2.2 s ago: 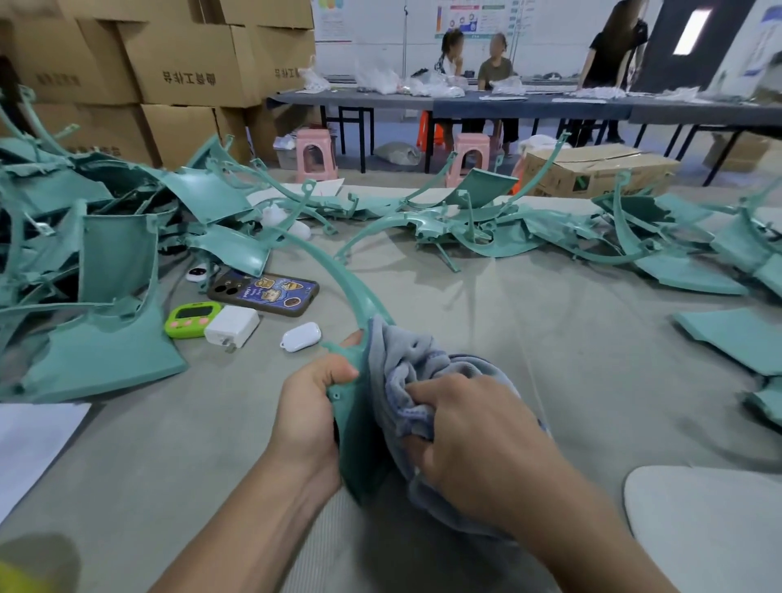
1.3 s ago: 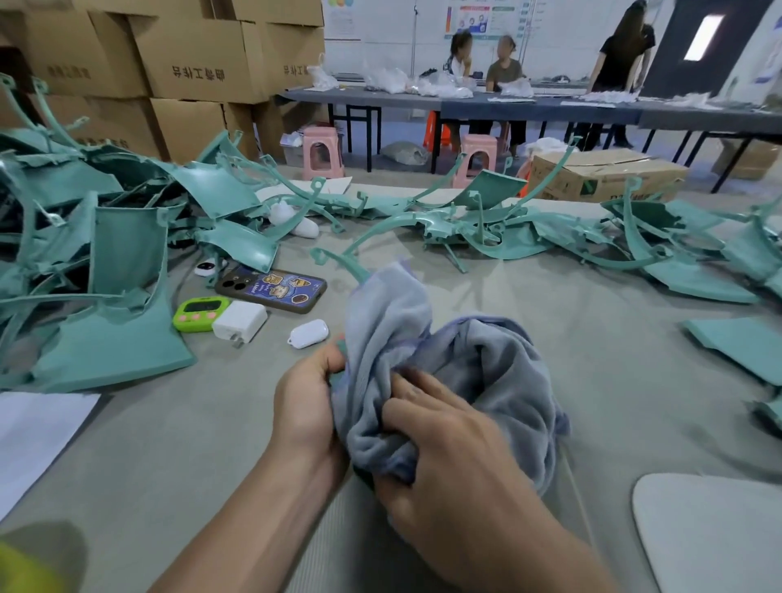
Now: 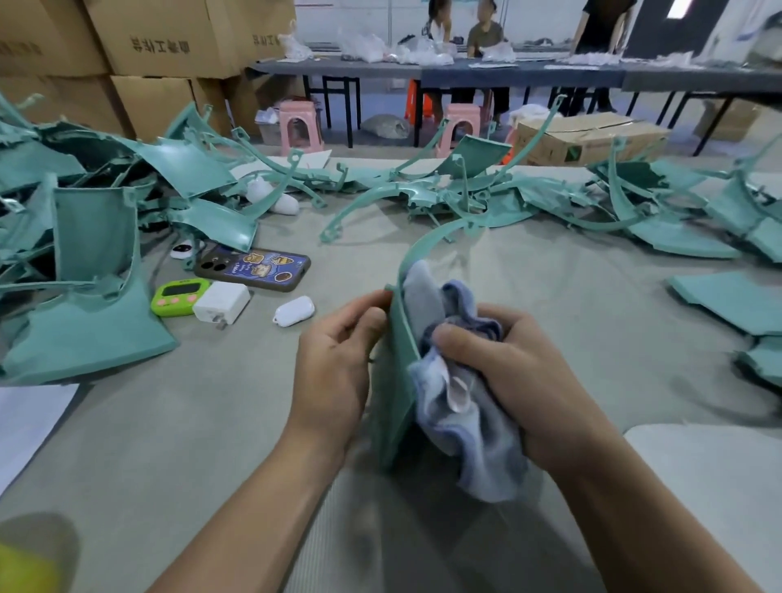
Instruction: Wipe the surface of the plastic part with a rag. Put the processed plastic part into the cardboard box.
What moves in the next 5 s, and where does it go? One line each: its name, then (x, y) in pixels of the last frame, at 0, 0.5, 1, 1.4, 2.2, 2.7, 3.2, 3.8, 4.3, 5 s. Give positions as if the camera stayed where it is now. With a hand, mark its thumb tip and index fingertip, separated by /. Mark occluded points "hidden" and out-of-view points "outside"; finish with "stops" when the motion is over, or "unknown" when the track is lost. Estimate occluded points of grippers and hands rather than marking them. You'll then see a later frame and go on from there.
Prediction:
teal plastic part with curved arm: (396, 373) (374, 386) (387, 368) (369, 359) (518, 389) hidden hidden hidden hidden hidden
blue-grey rag: (462, 391) (432, 369) (516, 283) (544, 303) stops
left hand: (386, 310)/(401, 297) (413, 335)/(434, 328) (398, 335)/(439, 295) (355, 313)/(408, 293) (454, 357)/(464, 293) outside unknown
right hand: (433, 339)/(440, 355) (426, 281)/(428, 284) (557, 186)/(555, 220) (449, 319)/(434, 273) (521, 335)/(497, 327) outside unknown

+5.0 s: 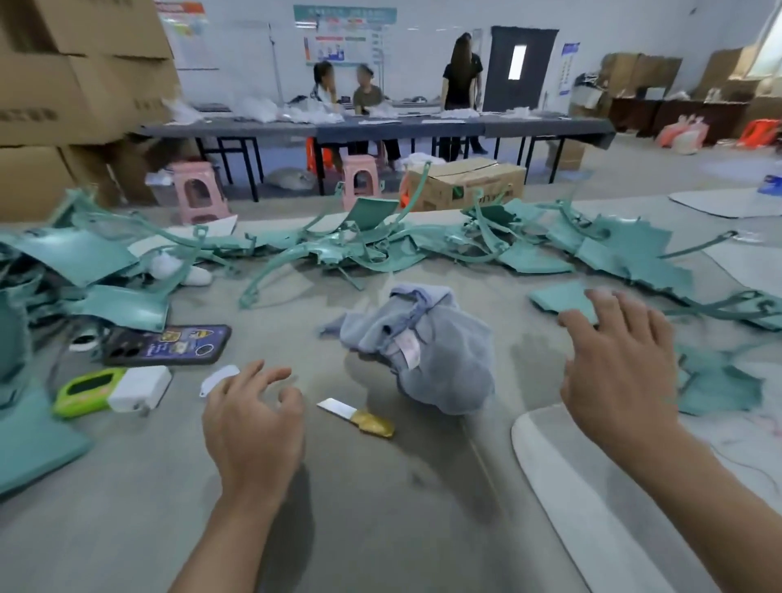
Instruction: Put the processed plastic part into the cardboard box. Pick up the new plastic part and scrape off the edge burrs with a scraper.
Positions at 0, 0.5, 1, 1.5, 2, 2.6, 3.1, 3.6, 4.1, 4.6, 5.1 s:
teal plastic part with curved arm: (596, 346) (582, 343) (557, 345) (420, 288) (285, 352) (289, 383) (291, 389) (304, 393) stops
yellow-handled scraper: (357, 417) (357, 417) (357, 417) (357, 417) (352, 416) (347, 414) (410, 344) (388, 361) (360, 383) (352, 386) (385, 359)
left hand: (284, 390)/(292, 373) (288, 400)/(297, 381) (302, 405)/(314, 389) (306, 383)/(319, 371) (273, 371)/(291, 363) (255, 389)/(266, 404) (249, 398)/(264, 409) (259, 399)/(278, 413) (256, 398)/(269, 411) (257, 400)/(269, 414) (257, 402)/(269, 419)
right hand: (589, 361)/(576, 330) (639, 341)/(621, 338) (567, 370)/(555, 369) (470, 268)/(464, 262) (321, 349)/(326, 357) (358, 406)/(383, 408) (426, 371)/(433, 374) (406, 376)/(411, 387) (375, 399)/(379, 410) (374, 404)/(374, 413) (404, 383)/(398, 387)

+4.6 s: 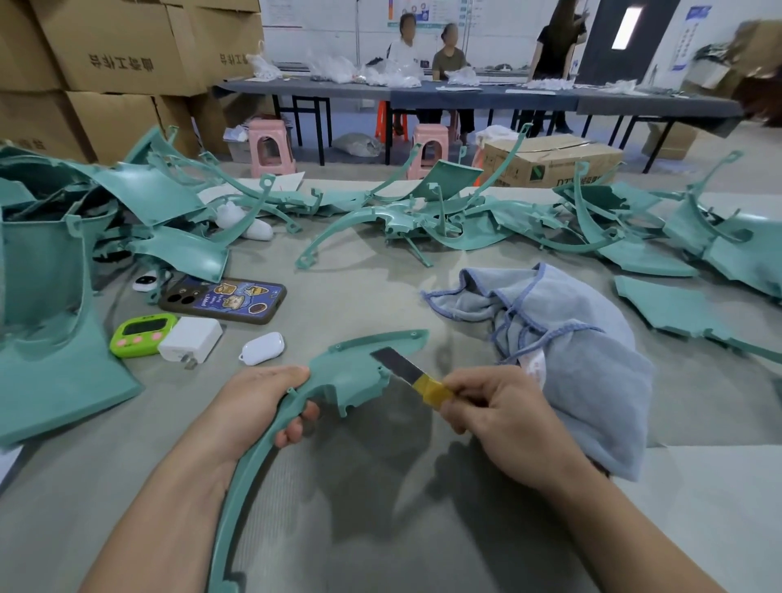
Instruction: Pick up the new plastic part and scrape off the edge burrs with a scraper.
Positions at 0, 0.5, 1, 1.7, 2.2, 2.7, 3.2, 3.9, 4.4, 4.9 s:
teal plastic part with curved arm: (348, 370) (353, 375) (354, 371) (388, 341) (391, 330) (401, 341) (401, 360) (414, 320) (375, 312) (381, 316)
yellow-handled scraper: (417, 379) (456, 352) (468, 346) (475, 326) (463, 332) (463, 316) (487, 313) (472, 323) (454, 327) (529, 302)
left hand: (305, 373)/(317, 392) (305, 376)/(318, 399) (307, 372)/(317, 397) (348, 385)/(364, 353) (362, 354)/(366, 338) (369, 358)/(380, 345) (354, 377)/(392, 349) (402, 397)/(423, 324) (336, 352)/(360, 313) (347, 353)/(367, 319)
right hand: (439, 405)/(438, 416) (475, 383)/(468, 388) (486, 375)/(483, 385) (482, 364)/(479, 374) (470, 358)/(463, 366) (467, 350)/(461, 358) (480, 351)/(469, 346) (451, 362)/(443, 361) (458, 357)/(459, 381) (542, 321)/(539, 347)

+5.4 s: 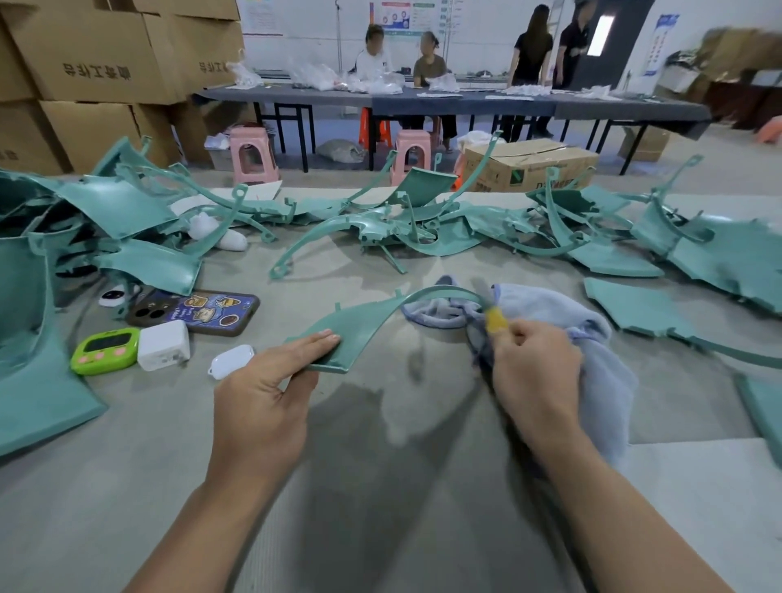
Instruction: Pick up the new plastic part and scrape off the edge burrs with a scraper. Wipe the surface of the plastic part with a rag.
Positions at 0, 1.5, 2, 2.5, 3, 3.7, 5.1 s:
blue-grey rag: (562, 336) (525, 327) (328, 332) (404, 334) (477, 317) (324, 398) (506, 357)
teal plastic part with curved arm: (352, 330) (302, 359) (262, 338) (303, 372) (320, 350) (263, 324) (355, 381)
yellow-handled scraper: (491, 311) (398, 456) stops
left hand: (312, 371)/(335, 334) (285, 373)/(291, 341) (287, 359)/(301, 350) (301, 379)/(318, 311) (307, 381)/(321, 301) (242, 321)/(278, 301) (301, 335)/(324, 346)
right hand: (494, 315)/(490, 347) (525, 326)/(527, 308) (289, 347)/(297, 344) (359, 274)/(355, 280) (457, 266)/(454, 279) (269, 356)/(272, 373) (396, 361)/(386, 349)

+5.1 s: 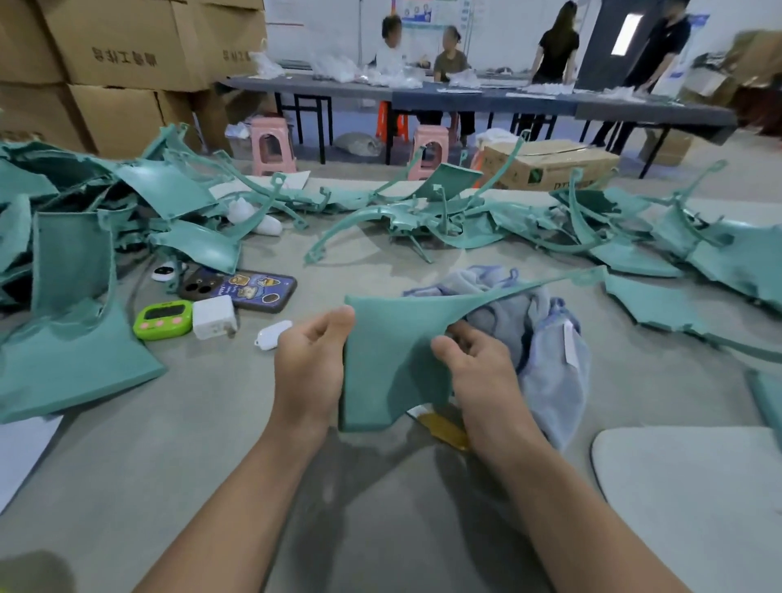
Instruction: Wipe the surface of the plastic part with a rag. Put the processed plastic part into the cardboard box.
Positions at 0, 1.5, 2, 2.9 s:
teal plastic part with curved arm: (393, 355) (422, 308) (469, 381) outside
left hand: (349, 311)/(368, 322) (420, 367)/(437, 311) (429, 316)/(435, 336) outside
right hand: (430, 340)/(421, 329) (421, 345)/(410, 308) (487, 363)/(478, 369) unknown

